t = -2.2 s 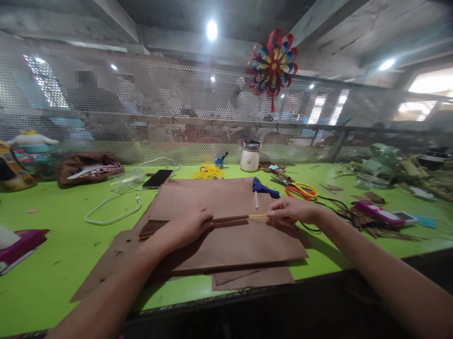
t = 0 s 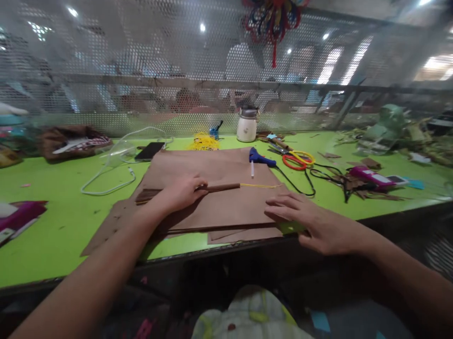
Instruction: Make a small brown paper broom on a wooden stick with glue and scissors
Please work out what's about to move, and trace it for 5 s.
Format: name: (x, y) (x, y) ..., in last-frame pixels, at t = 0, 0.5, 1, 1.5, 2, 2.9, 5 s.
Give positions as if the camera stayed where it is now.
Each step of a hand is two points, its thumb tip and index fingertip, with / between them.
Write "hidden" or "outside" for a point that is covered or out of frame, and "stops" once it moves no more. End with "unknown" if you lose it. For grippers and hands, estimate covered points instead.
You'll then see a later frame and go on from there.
folded brown paper bundle: (202, 190) (204, 190) (201, 195) (197, 199) (198, 189) (192, 177) (190, 194)
stack of large brown paper sheets: (212, 200) (202, 175) (202, 175) (201, 175) (197, 171) (203, 164) (203, 177)
light blue paper sheets: hidden (208, 214) (208, 214) (215, 212) (155, 227) (155, 227) hidden
left hand: (207, 189)/(207, 189) (211, 195)/(217, 183) unknown
right hand: (296, 228)/(266, 212) (277, 186)/(264, 184) (288, 202)/(282, 187) (267, 198)/(263, 200) (270, 183)/(268, 180) (261, 194)/(257, 194) (237, 217)/(238, 220)

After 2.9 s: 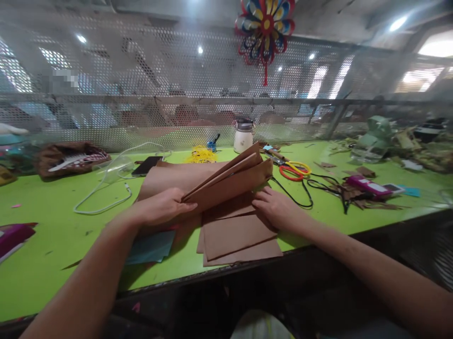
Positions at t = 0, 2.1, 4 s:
folded brown paper bundle: (191, 194) (189, 211) (197, 198)
yellow string: (248, 201) (248, 201) (235, 195)
stack of large brown paper sheets: (202, 181) (218, 210) (218, 210)
small brown paper wrapper piece: hidden (212, 219) (224, 226)
left hand: (199, 205)/(189, 213) (198, 211)/(203, 207) (195, 205)/(199, 204)
right hand: (260, 209)/(257, 209) (237, 235)/(238, 238) (234, 196)/(215, 183)

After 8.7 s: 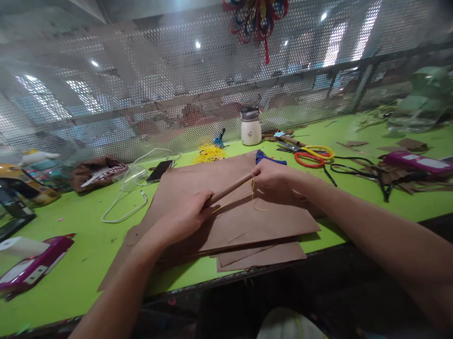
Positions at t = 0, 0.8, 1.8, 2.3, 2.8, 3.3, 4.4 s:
folded brown paper bundle: (214, 199) (216, 214) (218, 215) (216, 218) (216, 223) (215, 222) (215, 217)
yellow string: hidden (251, 199) (253, 201) (274, 194) stops
small brown paper wrapper piece: (232, 227) (232, 227) (232, 227) (230, 231) (228, 234) (223, 226) (223, 216)
left hand: (215, 207)/(217, 203) (210, 216)/(220, 209) (216, 220)/(218, 215) (217, 221)/(219, 219) (217, 225)/(217, 228) (215, 224)/(216, 227) (217, 227)/(212, 223)

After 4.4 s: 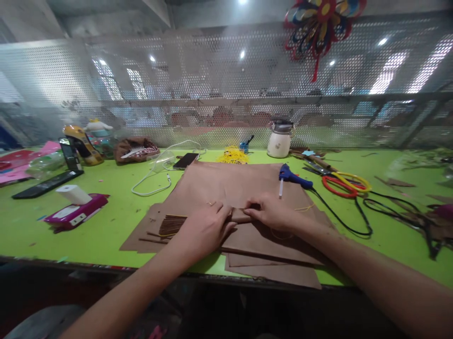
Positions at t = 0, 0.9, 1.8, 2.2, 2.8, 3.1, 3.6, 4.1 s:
yellow string: (302, 209) (283, 239) (308, 208) (311, 207) (311, 208) (311, 207) (312, 207) (309, 206)
left hand: (234, 224)/(228, 220) (237, 222)/(239, 221) (238, 222)/(238, 221) (235, 217)/(237, 217) (234, 216)/(236, 218) (234, 215)/(235, 220) (238, 217)/(236, 218) (236, 212)/(236, 206)
right hand: (246, 211)/(245, 215) (257, 224)/(252, 220) (247, 221)/(250, 223) (249, 220)/(251, 223) (250, 217)/(251, 220) (253, 219)/(252, 224) unknown

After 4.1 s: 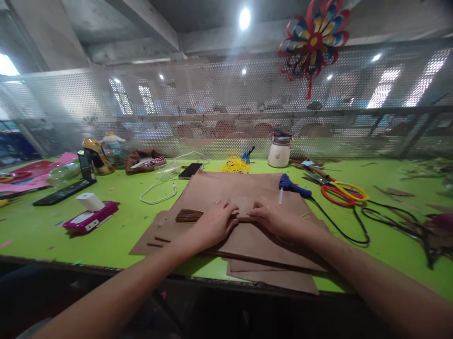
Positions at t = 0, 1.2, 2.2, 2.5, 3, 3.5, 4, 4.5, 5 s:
folded brown paper bundle: (238, 218) (237, 214) (240, 211) (240, 203) (230, 170) (229, 172) (226, 177) stops
yellow string: (306, 214) (302, 212) (303, 210) (303, 209) (266, 191) (231, 174) (227, 180) (272, 227) (275, 234)
small brown paper wrapper piece: (244, 216) (244, 212) (244, 209) (246, 202) (247, 190) (245, 197) (246, 202) (247, 204) (241, 197)
left hand: (238, 219)/(239, 214) (234, 213)/(232, 216) (237, 213)/(236, 214) (236, 206)/(242, 199) (249, 200)/(249, 198) (230, 196)/(240, 185) (246, 196)/(247, 198) (243, 197)/(247, 194) (246, 197)/(245, 200)
right hand: (252, 218)/(251, 225) (254, 216)/(252, 219) (252, 219)/(248, 212) (253, 210)/(251, 210) (250, 201)/(245, 202) (252, 198)/(254, 210) (251, 201)/(249, 209) (253, 201)/(241, 211) (246, 207)/(246, 216)

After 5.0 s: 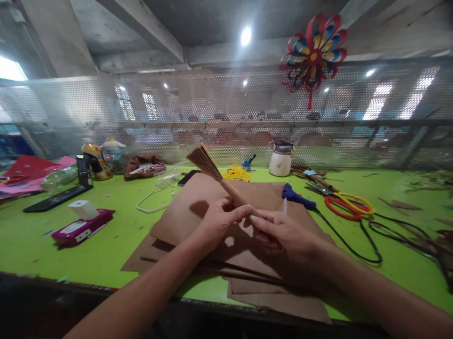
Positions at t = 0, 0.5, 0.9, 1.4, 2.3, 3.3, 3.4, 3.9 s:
folded brown paper bundle: (230, 191) (235, 193) (232, 193) (236, 194) (238, 202) (243, 197) (241, 200) (239, 204)
yellow string: (282, 253) (286, 263) (278, 259) (285, 266) (269, 255) (248, 243) (251, 247) (263, 250)
left hand: (250, 209)/(249, 212) (248, 208)/(256, 205) (245, 202)/(249, 208) (243, 201)/(251, 195) (245, 203)/(246, 205) (248, 206)/(250, 204) (247, 205)/(250, 204) (245, 206)/(246, 207)
right hand: (251, 220)/(250, 230) (255, 217)/(251, 233) (249, 220)/(246, 233) (253, 217)/(247, 231) (247, 229)/(249, 248) (243, 227)/(251, 248) (245, 225)/(253, 245) (300, 199)/(299, 198)

